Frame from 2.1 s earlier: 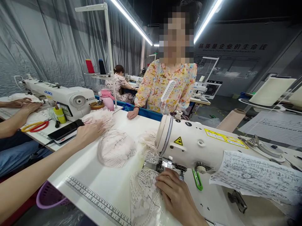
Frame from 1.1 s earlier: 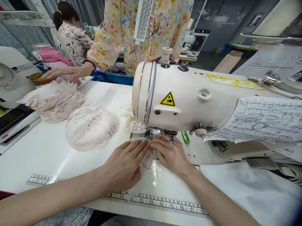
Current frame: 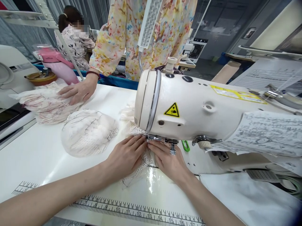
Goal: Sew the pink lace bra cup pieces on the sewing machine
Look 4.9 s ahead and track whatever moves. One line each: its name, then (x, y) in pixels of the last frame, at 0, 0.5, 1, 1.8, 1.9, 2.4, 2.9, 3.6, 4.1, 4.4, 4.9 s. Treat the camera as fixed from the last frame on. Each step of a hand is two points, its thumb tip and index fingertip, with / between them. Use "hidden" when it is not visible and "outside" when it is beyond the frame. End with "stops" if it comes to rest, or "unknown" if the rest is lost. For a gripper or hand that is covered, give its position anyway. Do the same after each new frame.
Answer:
pale pink lace bra cup piece: (142, 162) (139, 161) (135, 151) (140, 144) (140, 144) (140, 149) (140, 148) (141, 146) (137, 143) stops
left hand: (142, 154)/(148, 143) (143, 155)/(149, 143) (124, 169)/(127, 167) (139, 152)/(138, 157) (139, 151)/(139, 156) (140, 159)/(149, 147) (142, 161)/(148, 145) (139, 155)/(148, 145) (134, 152)/(143, 145) (134, 152)/(143, 143) (140, 154)/(144, 142)
right hand: (158, 150)/(148, 146) (159, 151)/(149, 147) (154, 159)/(144, 157) (153, 156)/(146, 156) (151, 156)/(146, 156) (150, 157)/(144, 157) (149, 157)/(144, 157) (152, 154)/(145, 153) (148, 154)/(141, 153) (149, 153)/(142, 153) (151, 153)/(146, 152)

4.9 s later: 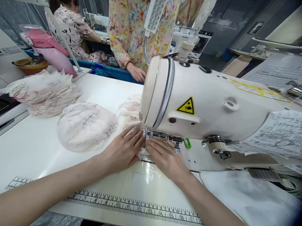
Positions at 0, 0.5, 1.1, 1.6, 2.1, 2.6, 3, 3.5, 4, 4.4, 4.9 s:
pale pink lace bra cup piece: (140, 138) (141, 138) (142, 134) (138, 131) (138, 132) (137, 130) (136, 130) (135, 128) (135, 126) (136, 125) (133, 125)
left hand: (141, 150)/(145, 138) (143, 150)/(145, 138) (141, 148)/(147, 144) (138, 145)/(141, 146) (136, 146)/(138, 150) (138, 154)/(148, 143) (136, 150)/(148, 141) (140, 153)/(147, 139) (142, 154)/(148, 140) (144, 154)/(150, 142) (143, 148)/(144, 147)
right hand: (153, 149)/(147, 148) (157, 147)/(149, 145) (159, 144)/(151, 143) (154, 148)/(146, 146) (140, 156)/(140, 158) (146, 157)/(141, 161) (143, 156)/(140, 161) (149, 153)/(145, 157) (154, 149)/(153, 153) (157, 146)/(153, 149) (150, 149)/(146, 152)

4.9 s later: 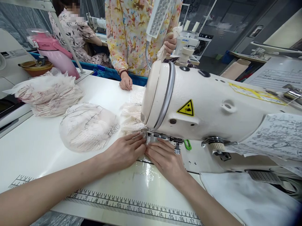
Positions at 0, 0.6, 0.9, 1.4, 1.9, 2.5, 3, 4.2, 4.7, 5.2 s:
pale pink lace bra cup piece: (134, 126) (133, 125) (133, 124) stops
pale pink lace bra cup piece: (89, 127) (89, 127) (89, 127) (89, 127) (89, 127) (89, 127) (89, 127) (88, 123) (19, 105) (127, 207)
left hand: (143, 149)/(144, 148) (141, 145)/(144, 142) (140, 145)/(145, 139) (140, 145)/(148, 139) (141, 145)/(148, 139) (141, 145)/(146, 138) (144, 145)/(146, 136) (100, 136)/(98, 138) outside (141, 151)/(143, 154)
right hand: (151, 150)/(147, 153) (153, 146)/(147, 148) (153, 144)/(149, 146) (156, 142)/(152, 141) (156, 143)/(152, 141) (151, 146)/(149, 140) (150, 148)/(149, 138) (155, 148)/(154, 142) (156, 148)/(154, 142) (161, 142)/(157, 139)

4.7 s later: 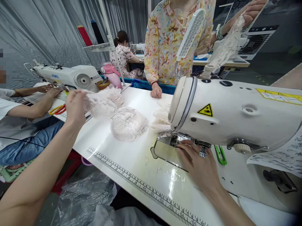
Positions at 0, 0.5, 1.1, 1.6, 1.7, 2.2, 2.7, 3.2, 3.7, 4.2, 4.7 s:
pale pink lace bra cup piece: (99, 105) (154, 183) (165, 167) (166, 161) (166, 161) (166, 161) (164, 150) (168, 150) (168, 148) (167, 145) (165, 141)
left hand: (91, 90)/(89, 93) (167, 145)/(169, 149) (170, 155)/(176, 147) (170, 152)/(176, 144) (171, 152)/(175, 144) (172, 151)/(176, 144) (156, 177)/(161, 174) (173, 160)/(169, 159) (165, 153)/(172, 156) (167, 155)/(172, 156) (166, 154)/(167, 153)
right hand: (181, 151)/(179, 146) (187, 147)/(183, 144) (187, 152)/(176, 146) (185, 152)/(176, 142) (185, 152)/(175, 141) (186, 153)/(178, 143) (189, 160)/(179, 160) (180, 161)/(176, 159) (178, 156)/(174, 156) (181, 154)/(177, 154) (176, 155)/(169, 155)

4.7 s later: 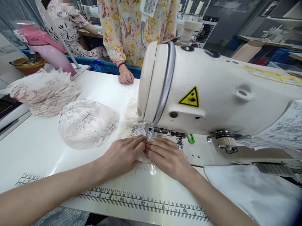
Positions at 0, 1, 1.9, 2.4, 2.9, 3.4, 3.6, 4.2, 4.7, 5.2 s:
pale pink lace bra cup piece: (139, 137) (138, 133) (139, 130) (136, 129) (137, 126) stops
left hand: (142, 151)/(143, 149) (141, 146)/(148, 136) (145, 145)/(151, 136) (140, 143)/(145, 139) (138, 144)/(147, 139) (138, 145)/(146, 137) (139, 145)/(147, 136) (143, 146)/(151, 136) (142, 146)/(150, 138) (139, 141)/(146, 135)
right hand: (152, 150)/(145, 151) (154, 145)/(148, 144) (158, 139)/(152, 139) (153, 143)/(146, 141) (148, 145)/(144, 147) (151, 144)/(146, 146) (153, 143)/(147, 145) (158, 140)/(154, 138) (158, 141)/(152, 141) (155, 144)/(147, 144)

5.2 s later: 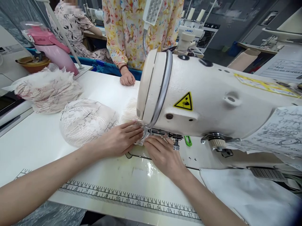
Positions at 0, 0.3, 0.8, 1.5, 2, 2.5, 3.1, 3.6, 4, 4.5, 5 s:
pale pink lace bra cup piece: (135, 124) (136, 122) (136, 122) (136, 122) (135, 122) (134, 120) (135, 120) (134, 119) (132, 118) stops
left hand: (138, 141)/(144, 136) (137, 142)/(146, 137) (137, 143)/(147, 138) (137, 143)/(146, 139) (137, 143)/(146, 137) (140, 145)/(146, 136) (143, 144)/(148, 135) stops
right hand: (153, 144)/(145, 145) (153, 145)/(144, 143) (154, 147)/(144, 145) (154, 150)/(143, 147) (154, 148)/(144, 146) (160, 147)/(147, 143) (164, 144)/(151, 139) (160, 143)/(151, 139) (160, 145)/(149, 138) (160, 143)/(151, 137) (162, 141)/(155, 134)

